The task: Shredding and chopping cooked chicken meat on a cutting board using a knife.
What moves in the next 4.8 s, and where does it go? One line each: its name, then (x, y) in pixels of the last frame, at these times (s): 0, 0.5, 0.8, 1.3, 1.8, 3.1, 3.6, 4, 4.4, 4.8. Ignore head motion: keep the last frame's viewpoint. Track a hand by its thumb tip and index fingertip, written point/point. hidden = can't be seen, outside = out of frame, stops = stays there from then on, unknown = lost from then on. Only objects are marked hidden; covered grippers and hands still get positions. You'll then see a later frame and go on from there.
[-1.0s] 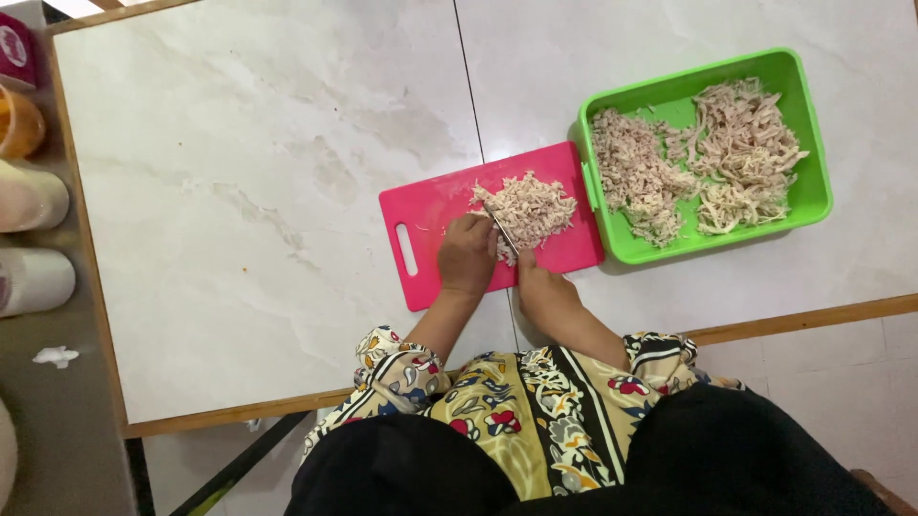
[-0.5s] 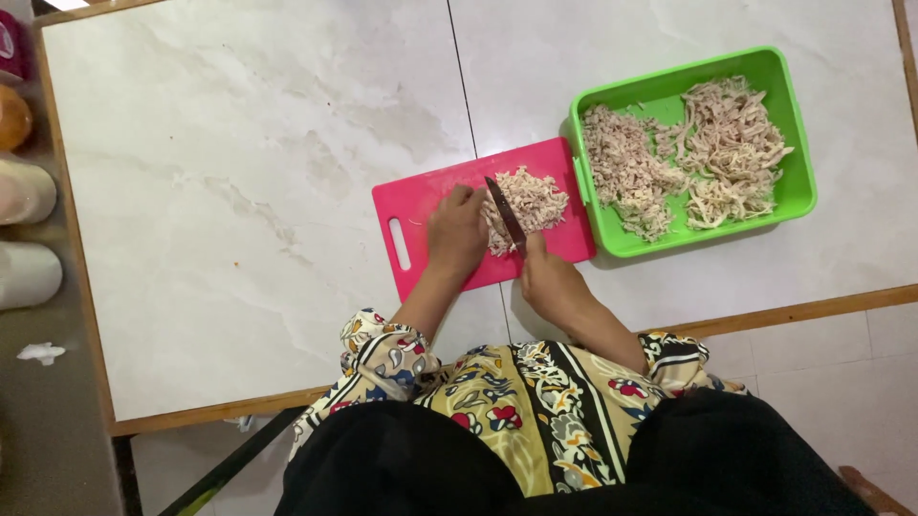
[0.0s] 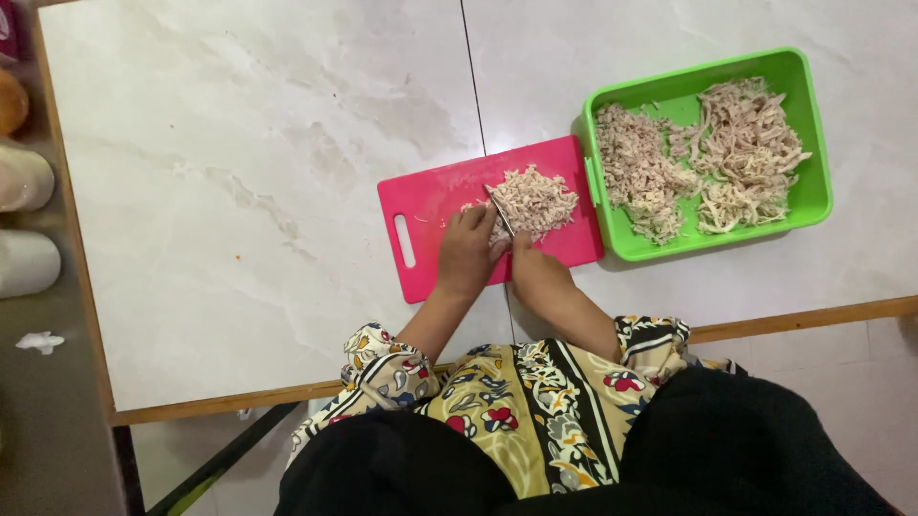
kitchen knife: (508, 229) (511, 234) (516, 230) (504, 232) (512, 236) (500, 245) (495, 235) (499, 246) stops
small pile of chopped chicken: (529, 204) (530, 208) (533, 213) (527, 213) (535, 224) (526, 222) (524, 221) (518, 221) stops
left hand: (504, 245)/(495, 207) (502, 240)/(496, 215) (503, 242)/(491, 213) (495, 233)/(494, 219) (491, 246)/(483, 218) (486, 241)/(481, 229) (483, 238)/(483, 233) (482, 236)/(481, 233) (482, 239)/(482, 234) (476, 253)/(470, 227)
right hand: (523, 272)/(526, 248) (530, 275)/(528, 257) (535, 274)/(535, 254) (524, 271)/(522, 250) (526, 278)/(528, 258) (521, 287)/(519, 264) (519, 273)/(517, 256) (520, 288)/(517, 269) stops

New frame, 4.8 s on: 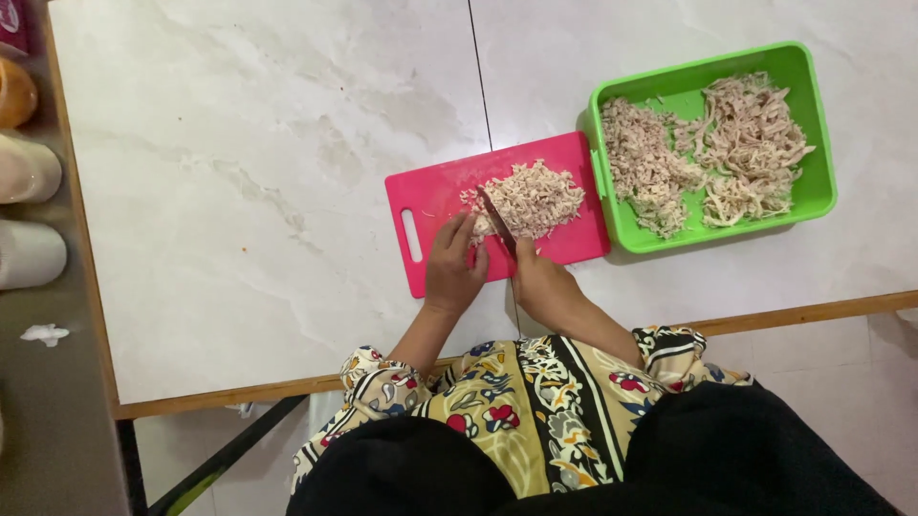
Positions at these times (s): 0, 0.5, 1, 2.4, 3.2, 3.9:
kitchen knife: (506, 238) (500, 241) (499, 240) (574, 238) (558, 248) (568, 254)
pink cutting board: (496, 214) (496, 214) (496, 214) (497, 213) (460, 216) (460, 218)
small pile of chopped chicken: (528, 201) (524, 197) (525, 197) (501, 226) stops
left hand: (482, 244)/(476, 218) (481, 235)/(481, 229) (479, 234)/(478, 225) (409, 250)/(391, 225) (372, 248)/(356, 233) (373, 238)/(353, 228)
right hand: (523, 275)/(525, 256) (524, 281)/(522, 259) (519, 283)/(519, 259) (581, 269)/(587, 243) (558, 252)/(555, 240) (566, 253)/(558, 240)

